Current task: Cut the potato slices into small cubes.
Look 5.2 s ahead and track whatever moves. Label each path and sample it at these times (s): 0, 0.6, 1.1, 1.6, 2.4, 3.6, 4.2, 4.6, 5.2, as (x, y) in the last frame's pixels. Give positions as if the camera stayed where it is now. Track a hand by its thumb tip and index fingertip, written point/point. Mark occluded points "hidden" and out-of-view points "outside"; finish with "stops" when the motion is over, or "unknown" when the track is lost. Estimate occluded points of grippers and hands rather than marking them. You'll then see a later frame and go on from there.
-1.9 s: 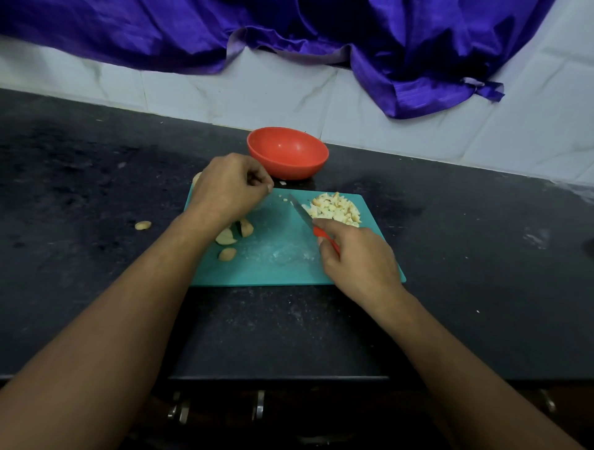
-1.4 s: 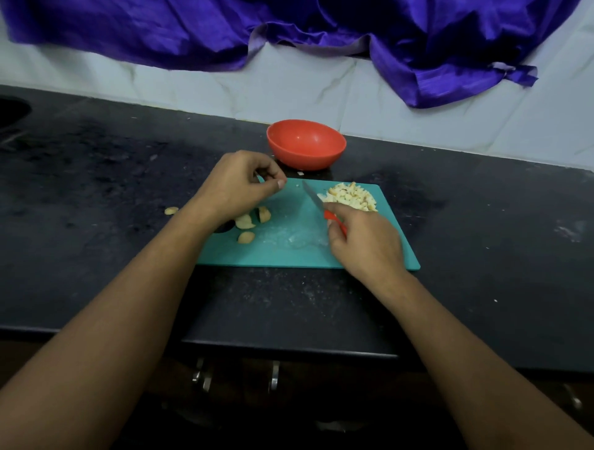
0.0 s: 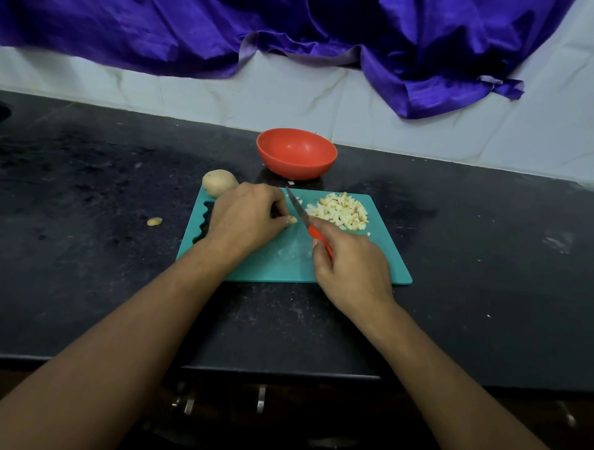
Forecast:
knife with orange-red handle: (311, 226) (299, 224) (308, 225) (294, 222) (289, 224) (290, 228) (287, 234) (330, 217) (343, 215)
left hand: (294, 213)/(283, 212) (291, 211)/(284, 213) (290, 213)/(286, 211) (285, 213)/(284, 213) (281, 214)/(282, 215) (279, 213)/(283, 215) (254, 201)/(263, 194) (255, 199)/(264, 193) (259, 198)/(266, 195)
right hand: (318, 237)/(310, 211) (305, 232)/(300, 209) (313, 234)/(306, 211) (305, 242)/(294, 218) (298, 242)/(289, 218) (298, 240)/(288, 216) (298, 245)/(287, 224) (338, 227)/(334, 205) (351, 224)/(347, 206)

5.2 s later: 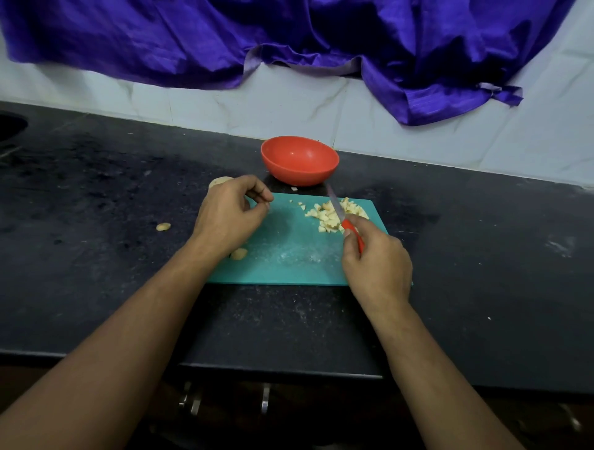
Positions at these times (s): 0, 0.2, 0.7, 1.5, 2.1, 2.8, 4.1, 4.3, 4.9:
knife with orange-red handle: (344, 220) (322, 222) (296, 224) (316, 220) (314, 221) (308, 224) (296, 227) stops
potato slice: hidden (241, 240) (234, 234) (283, 224) (283, 228) (287, 224) stops
potato slice with skin: (239, 253) (239, 253) (239, 253) (264, 237) (281, 227) (286, 223) stops
left hand: (263, 204)/(270, 201) (258, 205)/(262, 201) (248, 244)/(240, 225) (292, 235)/(281, 220) (280, 233)/(282, 223) (291, 222)/(285, 220) (291, 225)/(281, 221) (287, 226)/(284, 220) (284, 222)/(283, 216)
right hand: (352, 228)/(348, 211) (330, 231)/(325, 212) (305, 234)/(301, 213) (323, 229)/(321, 210) (322, 231)/(320, 213) (314, 232)/(310, 213) (301, 237)/(297, 216) (300, 237)/(296, 216) (303, 245)/(294, 223)

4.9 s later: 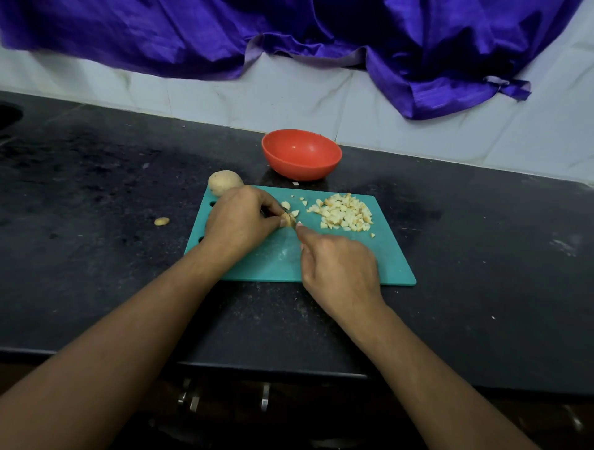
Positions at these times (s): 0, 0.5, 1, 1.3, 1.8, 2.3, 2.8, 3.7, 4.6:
knife with orange-red handle: (296, 224) (295, 222) (290, 225) (311, 227) (294, 227) (299, 224) (318, 218) (319, 218) (310, 229)
left hand: (285, 218)/(285, 212) (286, 219)/(283, 215) (285, 219)/(282, 216) (285, 220)/(282, 217) (268, 207)/(267, 203) (255, 203)/(259, 197) (289, 212)/(293, 194) (278, 212)/(284, 211) (236, 186)/(243, 183)
right hand: (305, 241)/(296, 219) (299, 233)/(295, 211) (298, 238)/(290, 216) (318, 238)/(312, 218) (301, 237)/(294, 215) (307, 236)/(301, 214) (324, 227)/(321, 209) (325, 227)/(322, 208) (318, 236)/(309, 218)

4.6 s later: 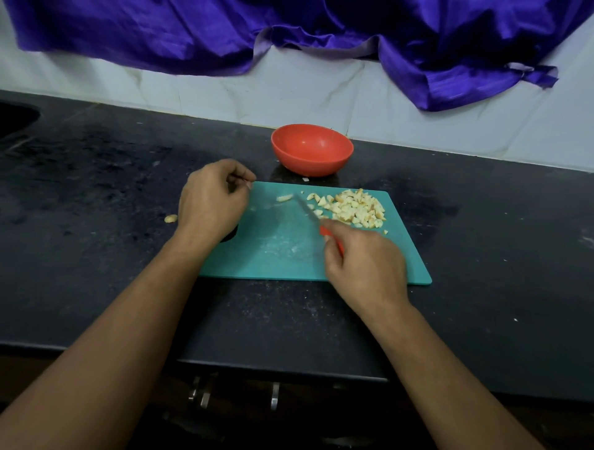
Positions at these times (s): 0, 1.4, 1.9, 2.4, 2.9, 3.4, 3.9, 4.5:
knife with orange-red handle: (320, 225) (327, 217) (324, 218) (320, 216) (306, 221) (319, 222) (302, 223) (316, 221)
narrow potato strip: (284, 198) (288, 216) (292, 212) (297, 212) (296, 214) (296, 213) (294, 214) (290, 213)
left hand: (245, 182)/(252, 180) (286, 208)/(288, 209) (295, 211)/(286, 206) (292, 210)/(293, 207) (288, 211)/(296, 212) (290, 212)/(287, 209) (287, 210)/(280, 204) (283, 199)/(283, 195)
right hand: (329, 233)/(320, 214) (337, 226)/(333, 207) (333, 225)/(329, 208) (328, 231)/(322, 208) (313, 236)/(307, 212) (326, 234)/(321, 210) (311, 240)/(303, 215) (328, 234)/(319, 211)

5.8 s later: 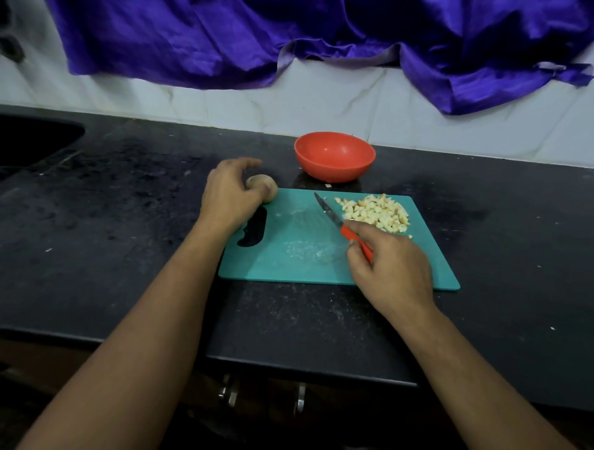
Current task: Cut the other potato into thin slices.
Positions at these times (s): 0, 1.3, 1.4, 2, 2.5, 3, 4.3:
knife with orange-red handle: (343, 227) (352, 216) (354, 215) (362, 208) (350, 186) (355, 181) (365, 167)
whole small potato: (263, 188) (304, 208) (300, 205) (308, 194) (327, 207) (326, 207) (333, 205)
left hand: (265, 185)/(260, 163) (303, 205)/(306, 196) (297, 198)/(303, 191) (307, 172)/(318, 177) (321, 201)/(333, 196) (332, 211)/(335, 192) (327, 221)/(334, 190)
right hand: (354, 238)/(347, 217) (367, 223)/(360, 215) (368, 222)/(360, 215) (379, 218)/(371, 203) (330, 212)/(335, 194) (348, 211)/(344, 196) (342, 212)/(349, 189)

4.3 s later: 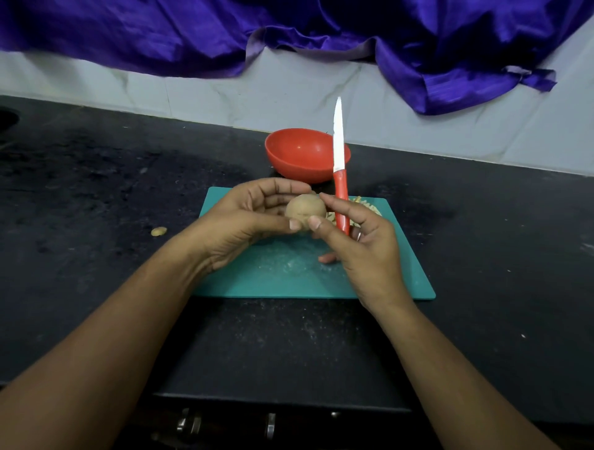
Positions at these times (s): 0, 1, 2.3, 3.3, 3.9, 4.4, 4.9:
knife with orange-red handle: (340, 171) (327, 204) (321, 213) (300, 208) (288, 202) (283, 199) (287, 206)
whole small potato: (305, 212) (275, 216) (265, 203) (279, 215) stops
left hand: (299, 229)/(306, 195) (282, 229)/(277, 197) (278, 215)/(264, 185) (287, 226)/(282, 197) (284, 226)/(277, 205) stops
right hand: (315, 220)/(323, 194) (339, 218)/(332, 196) (332, 226)/(321, 209) (307, 215)/(296, 199) (293, 210)/(289, 197) (298, 226)/(289, 195) (296, 235)/(289, 204)

